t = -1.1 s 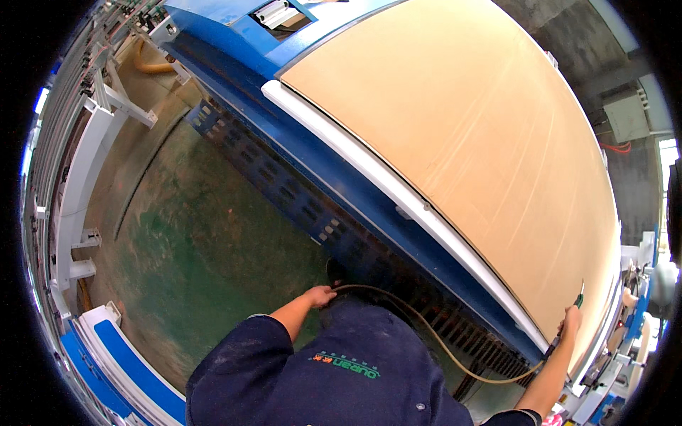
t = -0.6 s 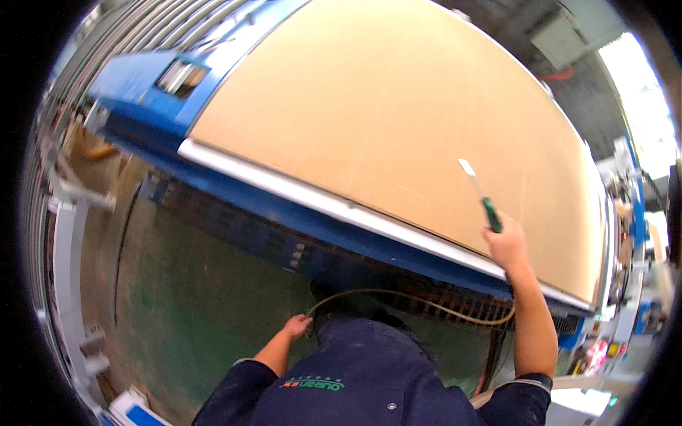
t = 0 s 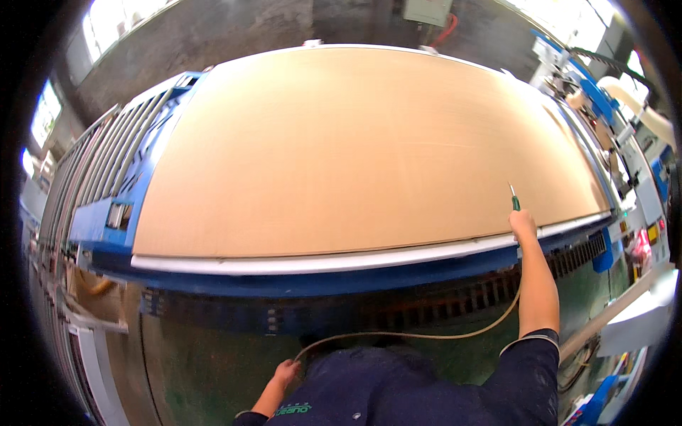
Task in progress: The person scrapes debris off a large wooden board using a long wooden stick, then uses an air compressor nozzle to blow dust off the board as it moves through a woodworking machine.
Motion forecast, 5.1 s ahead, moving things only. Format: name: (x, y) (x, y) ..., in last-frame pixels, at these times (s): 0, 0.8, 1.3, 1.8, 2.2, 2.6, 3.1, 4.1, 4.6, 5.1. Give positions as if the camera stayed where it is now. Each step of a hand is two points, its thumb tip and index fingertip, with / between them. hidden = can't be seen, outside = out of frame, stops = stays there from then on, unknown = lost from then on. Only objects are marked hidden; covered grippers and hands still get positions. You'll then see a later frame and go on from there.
green air blow gun with metal nozzle: (516, 202) (603, 262) (599, 253) (574, 189) (546, 165) (566, 175) (529, 202) (545, 204) (524, 233) (549, 362)
thin tan air hose: (426, 337) (492, 365) (498, 348) (532, 294) (525, 286) (528, 289) (496, 310) (502, 329) (492, 316) (491, 360)
left hand: (300, 364)/(302, 363) (351, 359)/(346, 363) (354, 346)/(356, 348) (426, 351)/(419, 354) (430, 360)/(424, 364) (439, 345)/(431, 349) (394, 358)/(389, 360) (406, 371)/(401, 372) (412, 372)/(406, 372) (397, 361)/(398, 360)
right hand: (516, 215)/(515, 224) (599, 269)/(596, 277) (596, 262)/(592, 268) (575, 198)/(573, 202) (551, 175)/(548, 178) (568, 185)/(566, 188) (537, 215)/(534, 214) (547, 215)/(547, 217) (529, 247)/(526, 240) (547, 360)/(544, 363)

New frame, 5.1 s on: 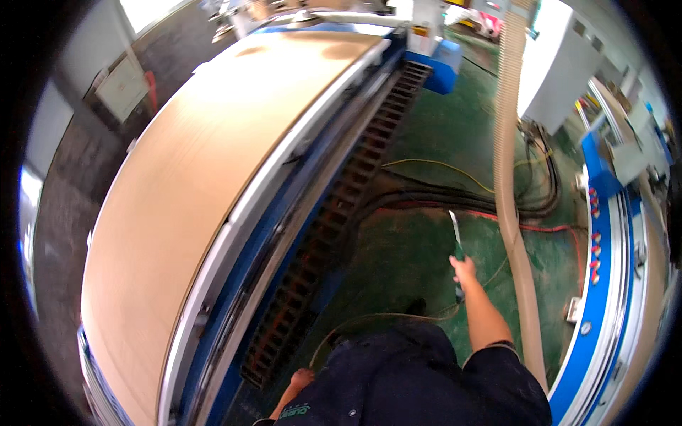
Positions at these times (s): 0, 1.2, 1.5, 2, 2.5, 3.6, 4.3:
green air blow gun with metal nozzle: (459, 252) (566, 174) (556, 135) (544, 103) (521, 75) (478, 44) hidden
thin tan air hose: (384, 315) (535, 146) (561, 121) (554, 104) (524, 75) (484, 44) (481, 41)
left hand: (313, 378)/(316, 375) (529, 166)/(521, 158) (550, 153)/(545, 137) (550, 116)/(547, 112) (530, 81)/(526, 80) (481, 46)/(478, 46) (475, 37)/(475, 39)
right hand: (451, 257)/(457, 257) (562, 174)/(566, 173) (553, 134)/(554, 135) (555, 107)/(553, 105) (549, 101)/(548, 102) (503, 46)/(504, 47) (498, 38)/(499, 40)

